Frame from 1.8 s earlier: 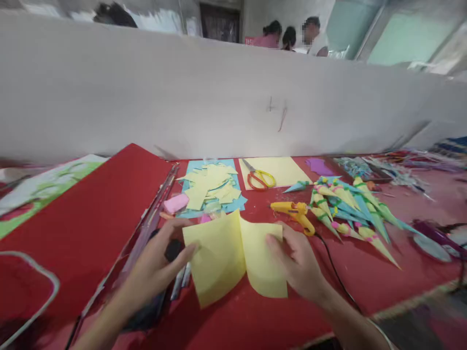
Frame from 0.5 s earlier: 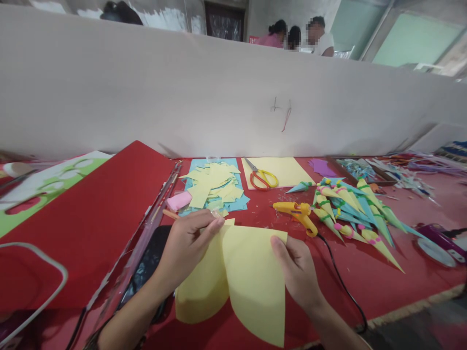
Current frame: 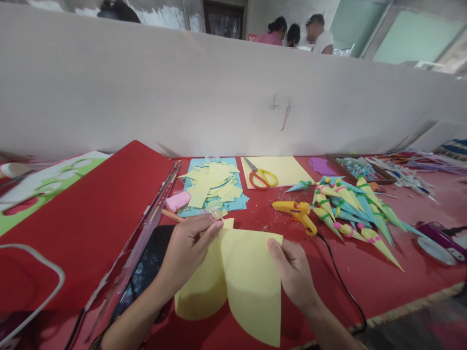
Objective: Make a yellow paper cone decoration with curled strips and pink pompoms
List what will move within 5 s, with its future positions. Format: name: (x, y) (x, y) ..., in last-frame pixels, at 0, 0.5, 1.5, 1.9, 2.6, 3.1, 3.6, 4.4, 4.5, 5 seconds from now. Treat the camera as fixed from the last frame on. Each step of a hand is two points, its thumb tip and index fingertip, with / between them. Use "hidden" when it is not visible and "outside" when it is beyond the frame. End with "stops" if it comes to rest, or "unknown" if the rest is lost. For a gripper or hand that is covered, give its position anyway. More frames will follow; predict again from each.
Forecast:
yellow paper sheet: (204, 282) (205, 281) (201, 271) (219, 251) (202, 259) (208, 246) (203, 241) (186, 234) stops
yellow paper sheet: (252, 280) (256, 256) (257, 258) (268, 247) (274, 254) (265, 241) (284, 235) (295, 236) (295, 236) (267, 270)
thin wooden stick: hidden hidden hidden hidden (242, 236) (242, 236) (242, 236) (247, 237) (250, 226) (249, 219)
small yellow paper triangle: (228, 224) (228, 224) (228, 224) (228, 224) (228, 224) (228, 224) (228, 224) (232, 222) (234, 215) (238, 209)
left hand: (219, 222)/(203, 243) (220, 226)/(219, 234) (192, 242)/(187, 230) (211, 253)/(212, 262) (188, 239)/(189, 257) (214, 262)/(213, 265) (194, 250)/(197, 260) (246, 255)/(252, 249) (247, 250)/(251, 236) (237, 260)/(238, 231)
right hand: (270, 240)/(277, 265) (274, 237)/(274, 257) (265, 252)/(257, 248) (271, 236)/(260, 241) (284, 233)/(277, 238) (269, 247)/(260, 243) (291, 235)/(285, 234) (302, 232)/(295, 231) (303, 232)/(296, 231) (274, 255)/(271, 237)

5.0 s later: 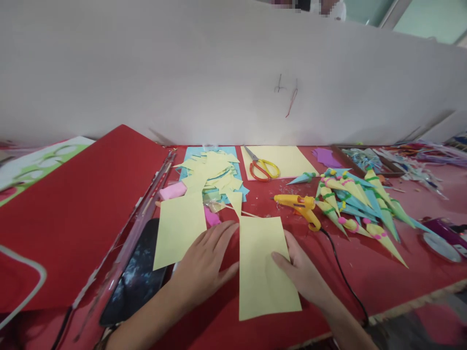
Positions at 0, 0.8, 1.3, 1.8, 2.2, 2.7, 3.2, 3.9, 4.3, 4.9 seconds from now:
yellow paper sheet: (266, 267) (260, 258) (256, 257) (256, 257) (256, 256) (256, 256) (256, 256) (256, 255) (256, 255) (258, 252)
left hand: (234, 256)/(236, 227) (242, 289)/(247, 244) (242, 283)/(247, 246) (250, 282)/(246, 241) (250, 283)/(246, 242) (249, 284)/(245, 241) (247, 285)/(245, 242) (246, 290)/(251, 258) (244, 297)/(255, 260) (239, 300)/(252, 256)
right hand: (273, 252)/(270, 232) (286, 267)/(278, 271) (260, 256)/(267, 262) (256, 248)/(264, 255) (257, 247)/(264, 254) (256, 245)/(263, 251) (255, 245)/(263, 251) (255, 243)/(263, 250) (256, 242)/(262, 250) (258, 288)/(247, 285)

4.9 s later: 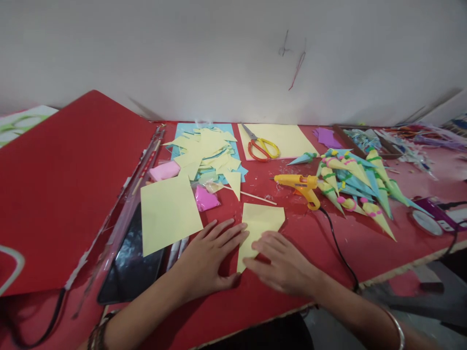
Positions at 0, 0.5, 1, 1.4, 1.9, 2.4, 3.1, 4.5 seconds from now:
yellow paper sheet: (257, 230) (257, 229) (258, 231) (257, 230) (254, 235) (258, 231) (253, 241) (253, 236)
left hand: (238, 274)/(251, 234) (235, 277)/(250, 234) (235, 276)/(250, 234) (235, 278)/(250, 234) (239, 287)/(252, 230) (231, 237)/(241, 237) (241, 266)/(250, 253) (236, 248)/(230, 250)
right hand: (257, 263)/(246, 261) (257, 284)/(243, 274) (288, 246)/(273, 238) (296, 230)/(285, 222) (274, 232)/(265, 225) (281, 251)/(272, 219) (265, 254)/(253, 249) (256, 244)/(262, 246)

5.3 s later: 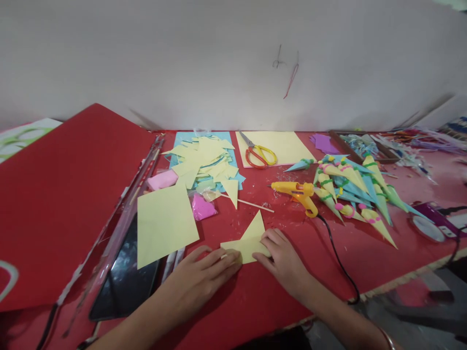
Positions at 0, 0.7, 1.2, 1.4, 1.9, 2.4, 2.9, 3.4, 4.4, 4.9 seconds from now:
yellow paper sheet: (251, 244) (251, 245) (251, 245) (250, 244) (242, 249) (260, 245) (259, 247) (259, 249) (241, 242) (243, 244)
yellow paper strip: hidden hidden hidden hidden hidden hidden hidden hidden (273, 250) (283, 251)
left hand: (228, 277)/(243, 265) (204, 279)/(229, 269) (203, 279)/(226, 270) (199, 280)/(227, 270) (214, 264)/(227, 260) (239, 250)/(248, 239) (239, 248)/(245, 231) (242, 247)/(247, 232) (262, 283)/(264, 248) (265, 296)/(272, 256)
right hand: (255, 252)/(261, 255) (252, 257)/(260, 225) (277, 249)/(275, 231) (271, 249)/(259, 229) (253, 253)/(244, 261) (266, 231)/(254, 241) (259, 223)/(254, 221) (262, 228)/(254, 225) (276, 252)/(274, 230) (289, 255)/(278, 254)

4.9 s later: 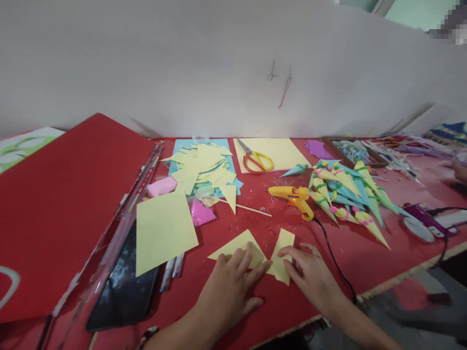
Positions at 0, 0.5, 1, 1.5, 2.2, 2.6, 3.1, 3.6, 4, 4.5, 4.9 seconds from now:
yellow paper sheet: (242, 249) (242, 251) (246, 256) (240, 253) (240, 251) (239, 244) (239, 252) (234, 244) (234, 242) stops
yellow paper strip: (282, 255) (300, 264) (225, 199) (200, 166) stops
left hand: (265, 302)/(272, 261) (265, 305)/(269, 262) (218, 202)/(211, 216) (200, 178)/(193, 160) (222, 258)/(232, 246) (229, 264)/(242, 249) (230, 269)/(238, 265) (223, 264)/(230, 261) (221, 255)/(221, 254) (218, 251)/(225, 239) (217, 248)/(227, 239)
right hand: (288, 259)/(278, 259) (304, 262)/(300, 271) (247, 238)/(241, 223) (236, 271)/(229, 233) (239, 267)/(234, 243) (250, 245)/(244, 249) (254, 253)/(249, 257) (248, 253)/(246, 257) (245, 240)/(250, 250) (247, 231)/(250, 242) (248, 229)/(250, 240)

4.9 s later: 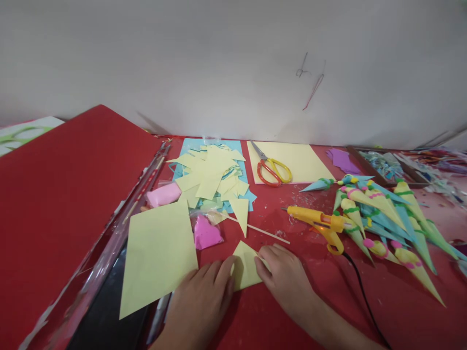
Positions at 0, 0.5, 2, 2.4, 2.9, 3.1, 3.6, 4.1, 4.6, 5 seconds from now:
left hand: (224, 277)/(235, 264) (217, 273)/(230, 257) (209, 284)/(233, 267) (209, 281)/(232, 266) (209, 279)/(233, 264) (208, 279)/(232, 264) (204, 280)/(231, 266) (217, 296)/(234, 265) (218, 278)/(236, 254) (238, 272)/(243, 272)
right hand: (261, 255)/(263, 269) (260, 250)/(263, 264) (230, 312)/(221, 302) (242, 317)/(231, 295) (238, 330)/(228, 291) (261, 310)/(251, 282) (297, 288)/(281, 272) (264, 278)/(255, 257) (258, 280)/(247, 265) (259, 275)/(259, 278)

